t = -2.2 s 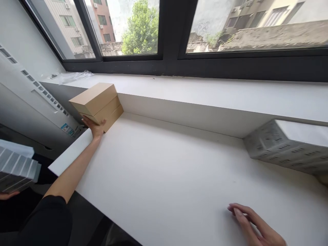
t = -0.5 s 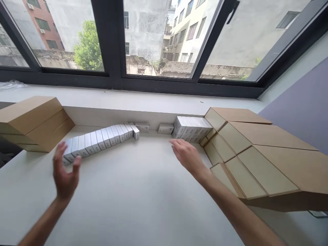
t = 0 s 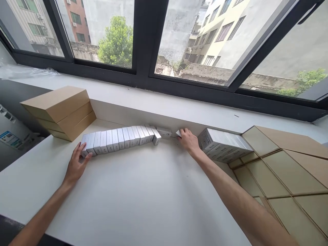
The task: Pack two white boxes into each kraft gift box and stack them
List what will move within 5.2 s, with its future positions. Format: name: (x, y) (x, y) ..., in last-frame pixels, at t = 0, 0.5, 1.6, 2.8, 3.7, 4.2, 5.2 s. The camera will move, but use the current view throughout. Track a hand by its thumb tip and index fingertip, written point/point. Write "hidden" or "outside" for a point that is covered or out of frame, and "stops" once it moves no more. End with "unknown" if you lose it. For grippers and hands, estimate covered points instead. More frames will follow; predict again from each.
row of small white boxes: (119, 139) (120, 137) (121, 137) (132, 135) (163, 138) (161, 138) (134, 134)
small white box: (180, 133) (161, 129) (166, 136) (168, 138) hidden hidden hidden
left hand: (92, 152)/(87, 143) (93, 152)/(87, 142) (91, 148)/(87, 139) (106, 142)/(99, 130) (139, 139)/(138, 127) (136, 134)/(133, 123) (122, 130)/(120, 127)
right hand: (179, 136)/(180, 134) (165, 130)/(161, 126) (167, 138)/(164, 131) (164, 128)/(170, 129) (172, 146)/(174, 135) (157, 142)/(158, 132) (145, 134)/(153, 131)

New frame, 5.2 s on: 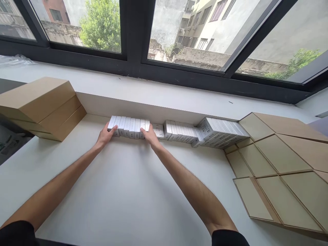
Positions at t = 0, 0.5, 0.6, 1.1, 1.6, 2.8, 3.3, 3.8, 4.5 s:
kraft gift box with hinged lid: (309, 196) (309, 196) (309, 196) (309, 196) (309, 196) (309, 196) (309, 196) (309, 196) outside
row of small white boxes: (130, 127) (165, 116) (176, 116) (187, 128) (182, 126) (189, 129) (190, 131) (190, 132) (191, 135)
left hand: (118, 125)/(114, 121) (148, 117)/(142, 108) (160, 119)/(154, 109) (172, 132)/(165, 116) (162, 143)/(161, 125) (168, 129)/(166, 113) (175, 134)/(162, 120) (177, 135)/(162, 119) (271, 217)/(243, 177)
right hand: (142, 127)/(150, 122) (182, 118)/(185, 110) (192, 120)/(195, 113) (201, 128)/(198, 124) (163, 134)/(156, 128) (189, 179)/(179, 169) (197, 151)/(193, 144) outside outside

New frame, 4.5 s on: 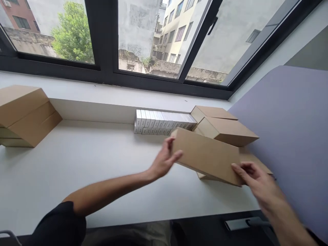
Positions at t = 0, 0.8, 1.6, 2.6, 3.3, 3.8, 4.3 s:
kraft gift box with hinged lid: (206, 156) (125, 167) (126, 163) (121, 160) (120, 158) (107, 159) (109, 157)
small white box: hidden (134, 115) (134, 115) (127, 106) (99, 172) (74, 165) (74, 165)
small white box: hidden hidden hidden hidden (122, 119) (122, 119) (115, 129)
left hand: (183, 151)/(177, 138) (100, 158)/(95, 160) (104, 147)/(105, 145) (96, 123)/(97, 132) (94, 125)/(95, 133) (84, 122)/(85, 131) (81, 120)/(82, 130)
right hand: (228, 161)/(233, 165) (144, 157)/(148, 161) (144, 152)/(141, 149) (133, 99)/(132, 99) (113, 167)/(111, 162) (132, 114)/(132, 115) unknown

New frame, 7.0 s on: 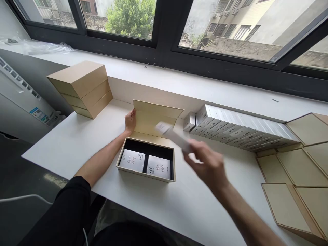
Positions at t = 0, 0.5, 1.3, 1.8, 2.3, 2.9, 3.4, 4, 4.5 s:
kraft gift box with hinged lid: (149, 153) (148, 151) (170, 202) (178, 206) (167, 186) (158, 170) (158, 171) (158, 172) (162, 187)
small white box: (173, 136) (134, 155) (142, 181) (142, 181) (142, 181) (142, 181) (142, 181) (142, 181) hidden
small white box: (189, 122) (189, 122) (189, 122) (192, 120) (221, 110) (174, 193) (169, 186) (175, 193) hidden
left hand: (135, 109)/(132, 119) (134, 109)/(134, 118) (168, 137)/(165, 145) (169, 139)/(167, 148) (154, 126)/(155, 132) (146, 119)/(144, 128) (146, 119)/(144, 128) (147, 119)/(145, 127) (153, 201)/(163, 175)
right hand: (185, 149)/(184, 144) (147, 160)/(142, 154) (201, 121)/(196, 118) (182, 127)/(184, 128) (238, 100)/(227, 97) (168, 182)/(157, 183) (166, 189)/(159, 182) (182, 185)/(181, 169) (211, 178)/(206, 169)

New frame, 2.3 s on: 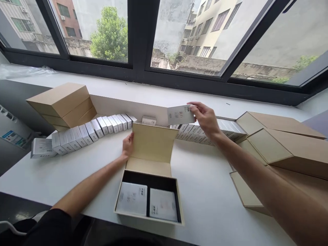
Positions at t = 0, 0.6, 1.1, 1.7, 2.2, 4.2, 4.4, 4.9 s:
kraft gift box with hinged lid: (150, 188) (141, 174) (142, 175) (141, 176) (142, 188) (50, 83) stops
row of small white boxes: (87, 134) (87, 134) (87, 134) (87, 134) (87, 134) (94, 129) (92, 129) (95, 126)
small white box: (181, 115) (151, 190) (149, 186) (152, 191) hidden hidden hidden hidden
small white box: (149, 121) (149, 121) (149, 121) (149, 121) (149, 121) (146, 119) (144, 119) (136, 117)
left hand: (134, 133)/(137, 139) (126, 128)/(126, 136) (126, 128)/(126, 136) (127, 128)/(127, 135) (132, 202)/(142, 177) (44, 147)/(35, 145) (45, 144)/(36, 141) (58, 148)/(43, 135)
right hand: (189, 106)/(184, 104) (146, 181)/(136, 185) (146, 189)/(141, 184) (158, 182)/(156, 168) (185, 173)/(182, 166) (149, 120)/(150, 117) (144, 118)/(148, 117) (133, 114)/(135, 116)

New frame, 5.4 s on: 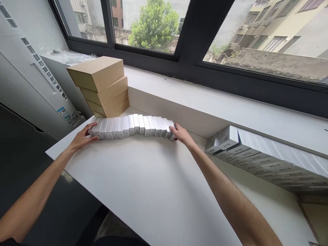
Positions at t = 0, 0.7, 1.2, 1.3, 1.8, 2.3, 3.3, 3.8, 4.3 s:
row of small white boxes: (132, 126) (163, 134) (170, 130) (170, 128) (169, 126) (165, 123) (145, 127) (143, 126) (143, 131)
left hand: (100, 137)/(97, 123) (135, 132)/(133, 120) (143, 126)/(141, 115) (145, 123)/(143, 113) (147, 121)/(145, 112) (151, 124)/(154, 113) (130, 132)/(135, 118) (126, 131)/(133, 113) (133, 136)/(138, 122)
right hand: (170, 126)/(171, 127) (197, 157)/(199, 146) (184, 150)/(181, 149) (181, 147)/(177, 147) (161, 133)/(158, 130) (174, 134)/(174, 119) (164, 142)/(161, 127) (165, 139)/(158, 120) (150, 145)/(154, 125)

